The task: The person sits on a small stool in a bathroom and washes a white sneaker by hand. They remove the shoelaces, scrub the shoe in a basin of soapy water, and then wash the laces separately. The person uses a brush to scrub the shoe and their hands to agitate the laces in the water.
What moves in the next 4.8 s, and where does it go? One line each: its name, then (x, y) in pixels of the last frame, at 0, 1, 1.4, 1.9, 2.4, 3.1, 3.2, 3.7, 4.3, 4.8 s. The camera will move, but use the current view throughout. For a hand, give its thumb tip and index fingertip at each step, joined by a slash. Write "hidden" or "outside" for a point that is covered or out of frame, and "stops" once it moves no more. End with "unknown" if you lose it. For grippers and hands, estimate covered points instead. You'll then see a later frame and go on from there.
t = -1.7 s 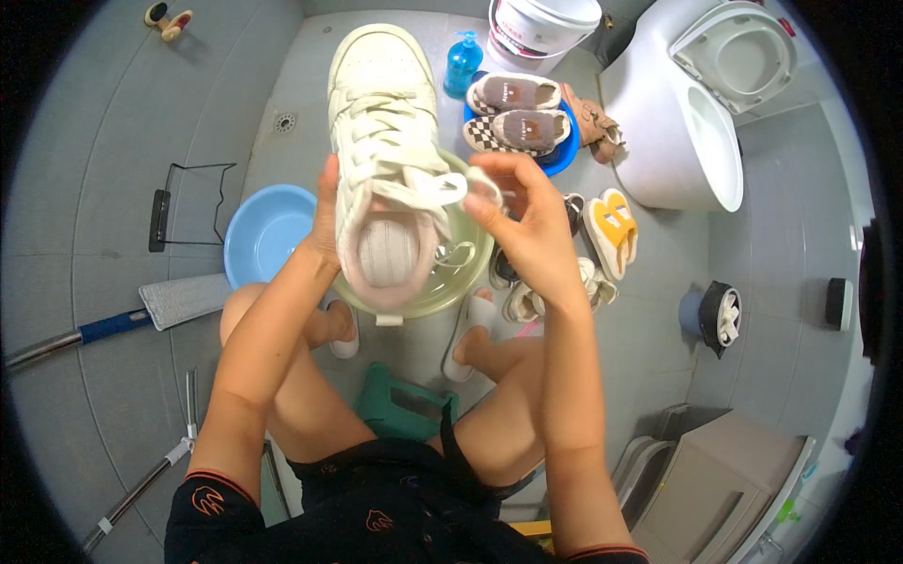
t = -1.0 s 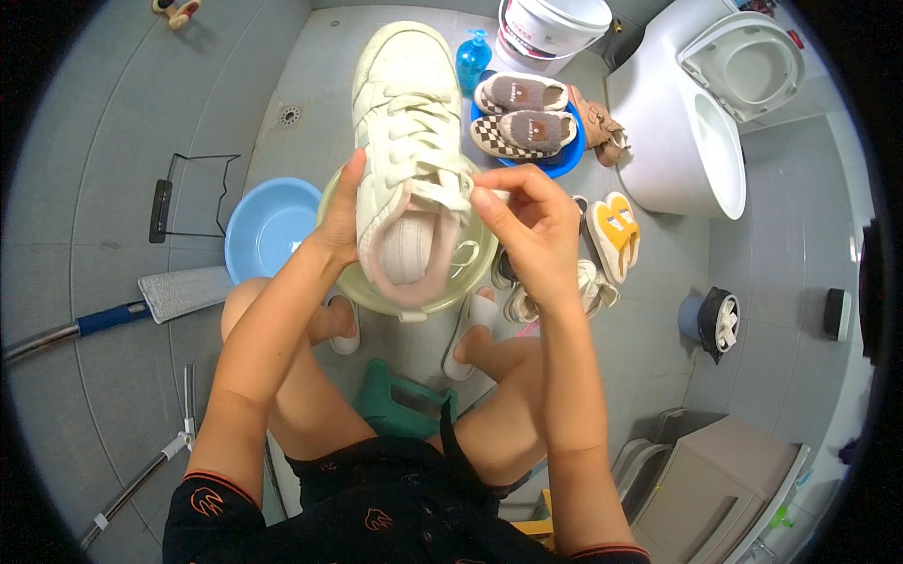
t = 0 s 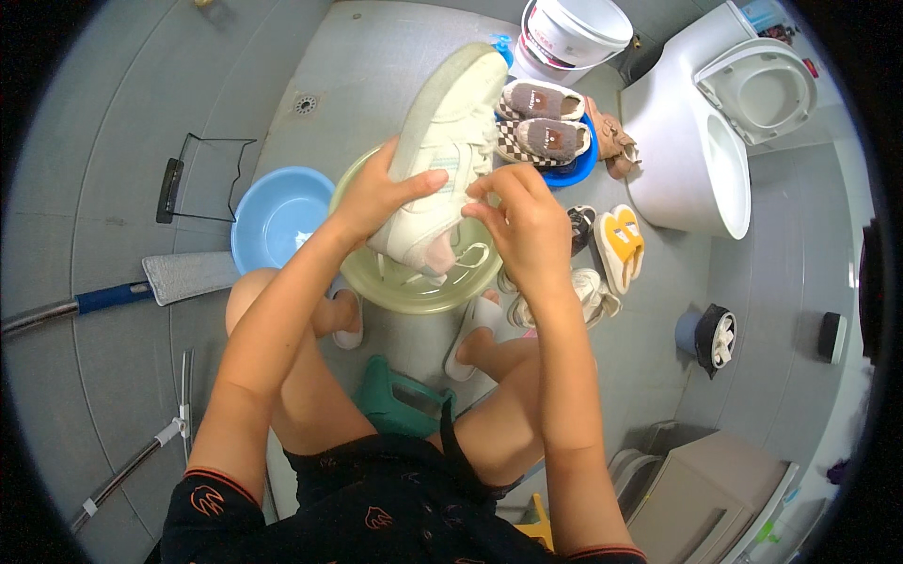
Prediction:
white sneaker: (444, 158) (457, 187) (451, 181) (451, 143) (441, 152) (437, 160) (437, 160) (441, 172) (445, 173) (424, 164)
white shoelace: (480, 166) (498, 186) (491, 183) (497, 174) (480, 165) (486, 177) (480, 182) (483, 185) (487, 195) (475, 176)
left hand: (441, 173)/(433, 148) (458, 190)/(458, 179) (460, 201)/(453, 168) (464, 176)/(426, 117) (453, 182)/(423, 136) (454, 180)/(431, 146) (451, 179)/(429, 148) (461, 196)/(439, 157) (459, 205)/(442, 160) (438, 185)/(417, 146)
right hand: (470, 208)/(476, 192) (486, 226)/(504, 217) (483, 230)/(495, 217) (496, 200)/(511, 195) (483, 194)/(491, 191) (495, 201)/(502, 187) (486, 207)/(496, 188) (493, 208)/(501, 202) (486, 209)/(494, 207) (551, 160)/(554, 157)

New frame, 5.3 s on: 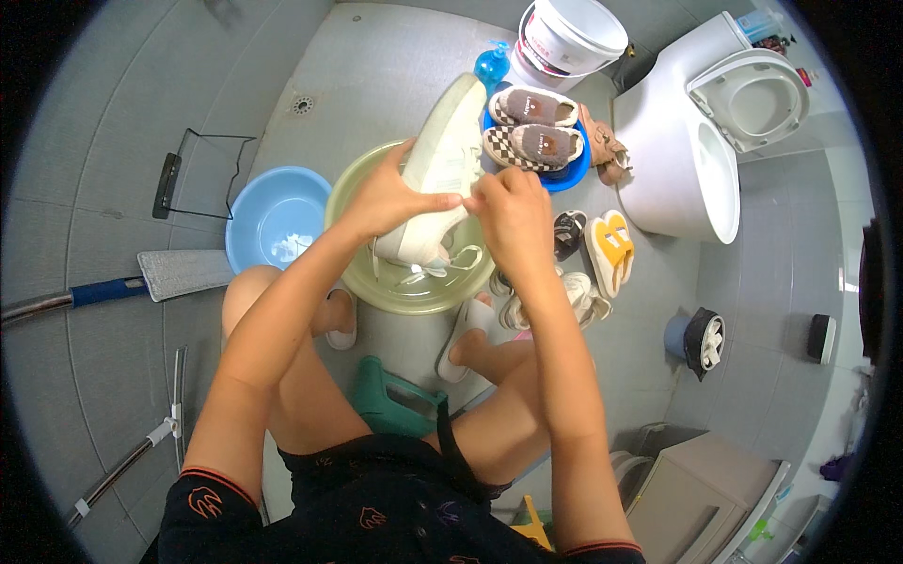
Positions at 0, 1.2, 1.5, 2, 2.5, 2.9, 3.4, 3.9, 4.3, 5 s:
white sneaker: (437, 169) (428, 162) (416, 162) (420, 165) (376, 145) (400, 141) (354, 131) (407, 133) (448, 154) (475, 158)
white shoelace: (473, 176) (450, 211) (445, 219) (448, 214) (475, 237) (490, 163) (476, 147) (414, 113) (476, 151) (482, 157)
left hand: (458, 202)/(424, 150) (436, 201)/(400, 138) (424, 192)/(399, 145) (428, 198)/(400, 146) (386, 160)/(377, 144) (385, 170)/(402, 143) (333, 110)/(371, 114) (385, 146)/(419, 134) (441, 187)/(436, 146) (474, 177)/(466, 165)
right hand: (474, 202)/(485, 199) (452, 216)/(471, 212) (460, 238)/(472, 246) (464, 216)/(481, 201) (502, 220)/(496, 244) (544, 182)/(545, 192) (547, 203)/(559, 212) (455, 217)/(456, 182) (466, 206)/(479, 171) (529, 214)/(553, 164)

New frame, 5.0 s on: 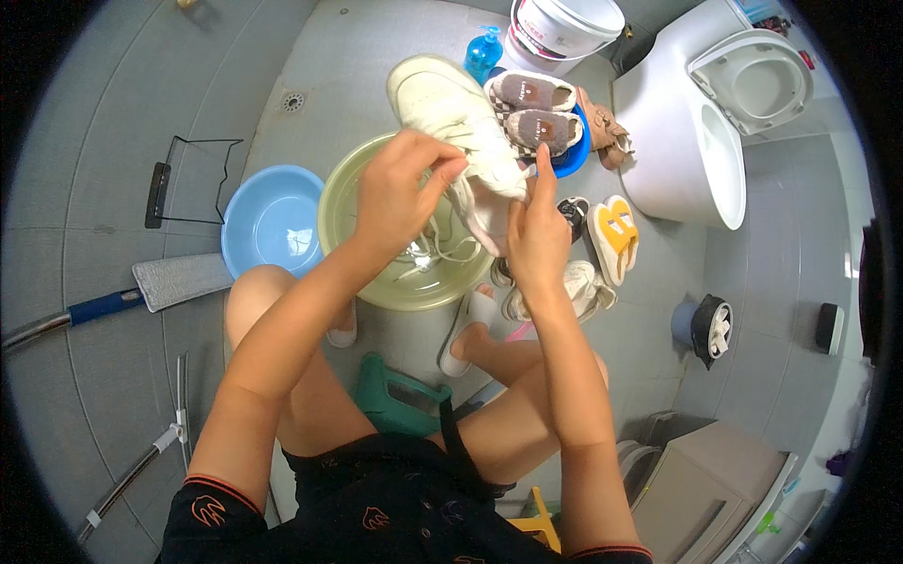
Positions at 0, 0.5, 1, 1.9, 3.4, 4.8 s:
white sneaker: (463, 148) (458, 208) (441, 196) (444, 205) (442, 189) (486, 180)
white shoelace: (468, 148) (462, 219) (476, 203) (463, 223) (456, 212) (508, 201)
left hand: (461, 169)/(452, 158) (466, 216)/(452, 206) (479, 216)/(477, 193) (445, 203)/(439, 192) (427, 170)/(417, 163) (481, 187)/(463, 161)
right hand: (523, 205)/(547, 151) (506, 216)/(505, 166) (504, 214)/(501, 161) (505, 216)/(492, 184) (510, 202)/(509, 162) (553, 194)/(555, 158)

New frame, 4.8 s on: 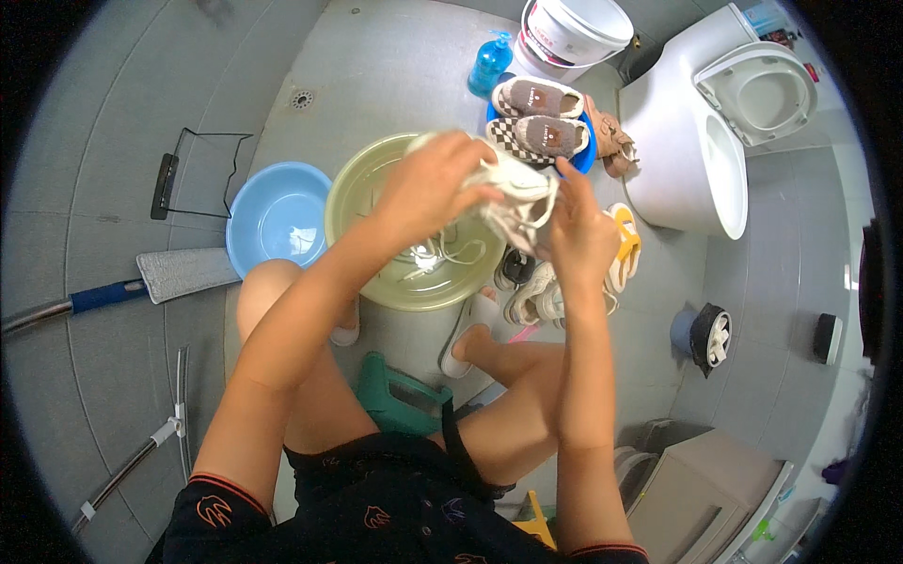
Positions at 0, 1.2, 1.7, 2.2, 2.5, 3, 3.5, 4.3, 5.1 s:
white sneaker: (497, 183) (496, 175) (485, 176) (487, 175) (493, 190) (497, 163) (509, 170) (505, 176) (530, 168)
white shoelace: (519, 204) (503, 198) (485, 184) (501, 196) (469, 203) (525, 189) (482, 180) (487, 205) (466, 182)
left hand: (493, 190)/(476, 164) (498, 205)/(479, 197) (471, 179)/(465, 189) (489, 202)/(487, 202) (462, 200)/(452, 214) (495, 219)/(516, 185) (457, 180)/(479, 191) (443, 218)/(490, 211) (427, 151)/(432, 148)
right hand: (562, 200)/(565, 165) (567, 201)/(571, 172) (555, 192)/(563, 164) (556, 194)/(568, 165) (568, 190)/(581, 162) (563, 188)/(584, 163) (579, 192)/(594, 162) (572, 196)/(584, 164) (587, 188)/(605, 165)

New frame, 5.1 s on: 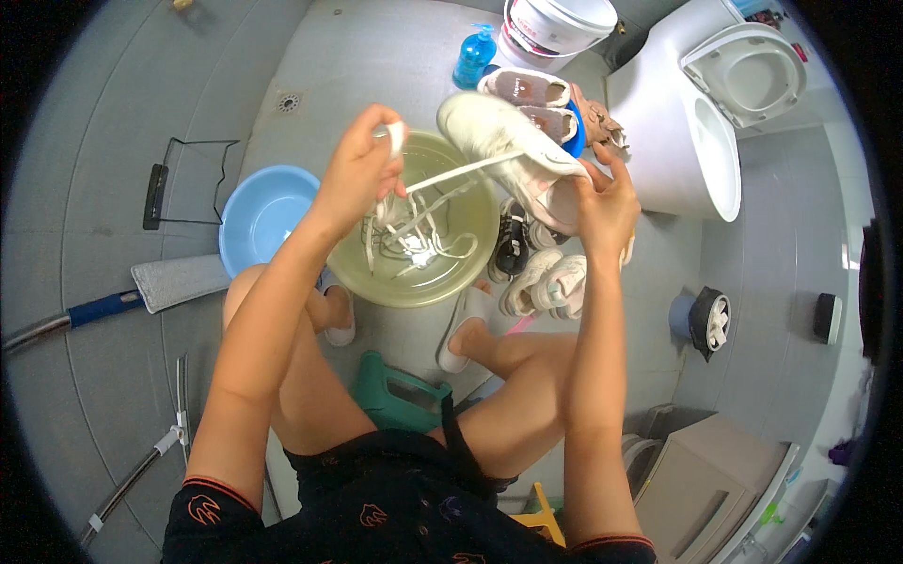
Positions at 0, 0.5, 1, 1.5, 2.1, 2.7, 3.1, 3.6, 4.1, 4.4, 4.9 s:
white sneaker: (515, 158) (509, 164) (474, 177) (469, 169) (471, 178) (467, 171) (483, 151) (474, 173) (549, 140) (524, 140) (503, 144)
white shoelace: (449, 175) (484, 200) (460, 189) (453, 184) (451, 189) (447, 184) (413, 129) (453, 179) (406, 122) (472, 164) (475, 145)
left hand: (408, 146)/(412, 143) (447, 229)/(462, 231) (466, 176)/(455, 167) (439, 156)/(427, 153) (461, 165)/(441, 161) (468, 163)/(445, 147) (373, 97)/(376, 114) (475, 169)/(458, 159) (294, 94)/(311, 94) (416, 121)/(407, 98) (472, 177)/(456, 169)
right hand: (573, 174)/(591, 151) (570, 176)/(580, 155) (543, 182)/(546, 155) (542, 177)/(546, 149) (537, 181)/(538, 158) (544, 179)/(546, 156) (563, 174)/(569, 154) (548, 182)/(550, 161) (613, 176)/(619, 164) (597, 170)/(603, 158) (575, 171)/(582, 160)

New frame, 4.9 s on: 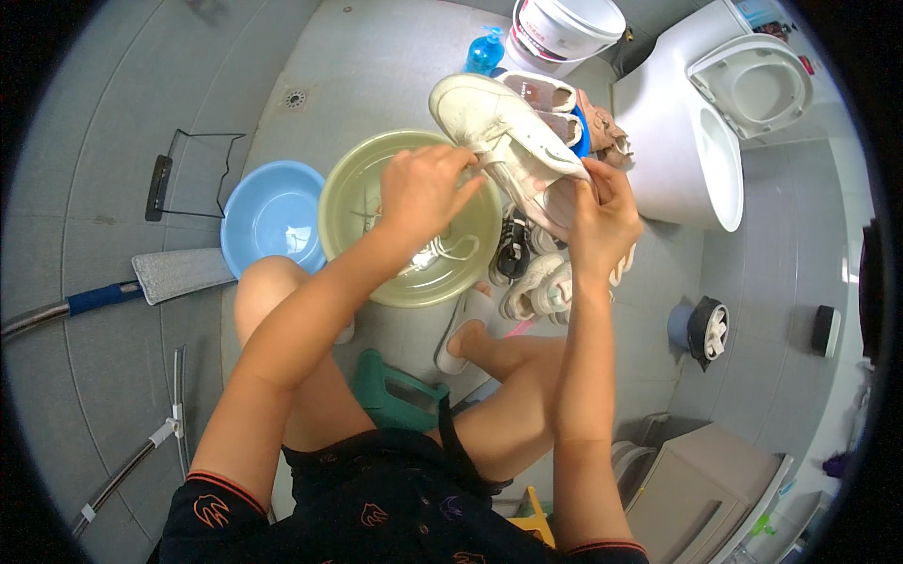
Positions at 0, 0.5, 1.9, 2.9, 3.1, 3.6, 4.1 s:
white sneaker: (511, 148) (465, 222) (473, 143) (474, 154) (470, 151) (475, 177) (480, 162)
white shoelace: (483, 148) (432, 176) (450, 143) (457, 154) (448, 147) (444, 189) (466, 159)
left hand: (478, 180)/(464, 171) (441, 131)/(428, 126) (462, 163)/(446, 152) (464, 170)/(452, 165) (447, 157)/(440, 159) (450, 177)/(448, 186) (458, 170)/(464, 170)
right hand: (581, 178)/(589, 167) (524, 209)/(523, 195) (539, 174)/(547, 163) (540, 177)/(547, 165) (536, 175)/(542, 163) (545, 178)/(551, 167) (549, 176)/(556, 168)

